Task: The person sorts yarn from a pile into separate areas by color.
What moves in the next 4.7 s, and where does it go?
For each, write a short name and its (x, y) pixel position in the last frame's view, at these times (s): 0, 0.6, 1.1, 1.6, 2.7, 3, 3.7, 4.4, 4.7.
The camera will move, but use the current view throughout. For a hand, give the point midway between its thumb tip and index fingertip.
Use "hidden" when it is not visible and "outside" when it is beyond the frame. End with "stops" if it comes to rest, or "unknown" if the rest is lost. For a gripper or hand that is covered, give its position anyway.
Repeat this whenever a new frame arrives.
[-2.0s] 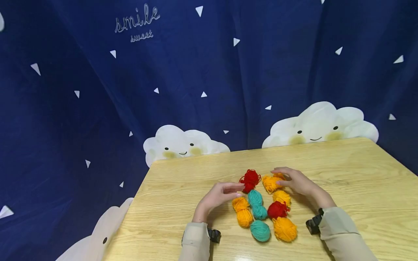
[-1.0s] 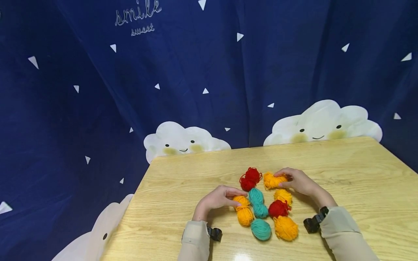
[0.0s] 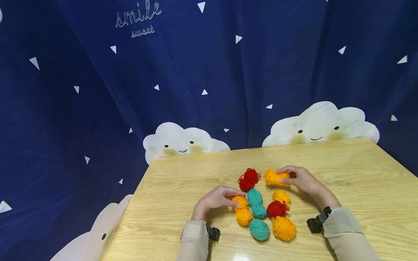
loose orange yarn skein: (278, 178) (290, 176) (302, 175) (313, 174) (330, 171) (331, 172) stops
right hand: (279, 177) (291, 174) (303, 173) (314, 173) (332, 170) (332, 170) (333, 173) (335, 170) (337, 169)

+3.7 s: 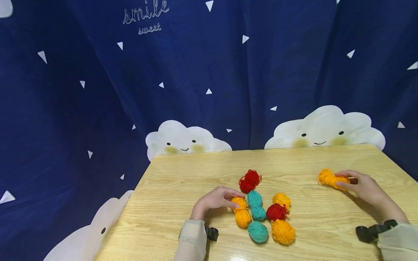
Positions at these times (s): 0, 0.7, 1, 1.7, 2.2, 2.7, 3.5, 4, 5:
right hand: (336, 178) (338, 176) (340, 175) (335, 171) (328, 174) (312, 177) (287, 186) (279, 194) (279, 195)

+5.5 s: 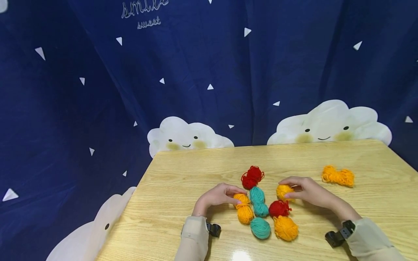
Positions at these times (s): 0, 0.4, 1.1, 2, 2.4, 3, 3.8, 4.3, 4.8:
small orange yarn ball: (285, 193) (299, 191) (322, 190) (342, 190) stops
right hand: (283, 189) (296, 187) (319, 187) (338, 186) stops

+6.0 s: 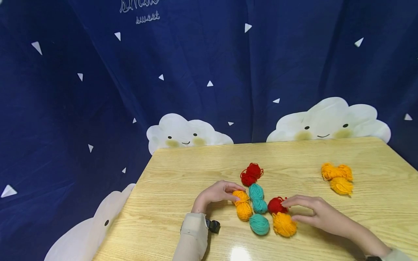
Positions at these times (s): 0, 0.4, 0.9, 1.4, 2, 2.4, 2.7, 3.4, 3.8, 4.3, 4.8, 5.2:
large orange yarn ball: (285, 225) (285, 225) (285, 228) (285, 223) (305, 214) (325, 208) (341, 204) (353, 200) stops
right hand: (288, 212) (282, 225) (281, 228) (283, 221) (304, 211) (324, 205) (338, 200) (350, 198) stops

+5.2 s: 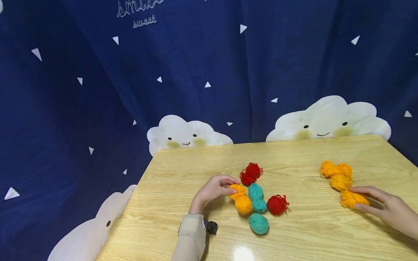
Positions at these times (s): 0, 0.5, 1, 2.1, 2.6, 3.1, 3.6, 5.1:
tied orange yarn skein: (241, 199) (259, 192) (281, 187) (326, 189) stops
left hand: (240, 187) (259, 181) (280, 176) (329, 176) (331, 178) (330, 178) (311, 171) (253, 173)

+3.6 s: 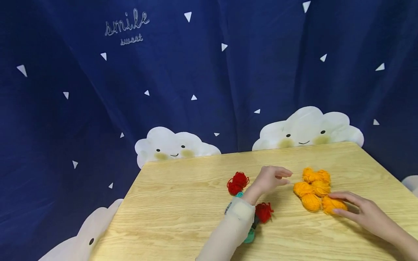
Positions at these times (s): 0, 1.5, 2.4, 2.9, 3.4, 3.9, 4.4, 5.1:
red yarn skein: (238, 183) (237, 183) (227, 180) (204, 182) (189, 185) (185, 189) stops
left hand: (293, 178) (239, 182) (227, 179) (205, 180) (189, 184) (184, 188) (184, 185) (197, 178)

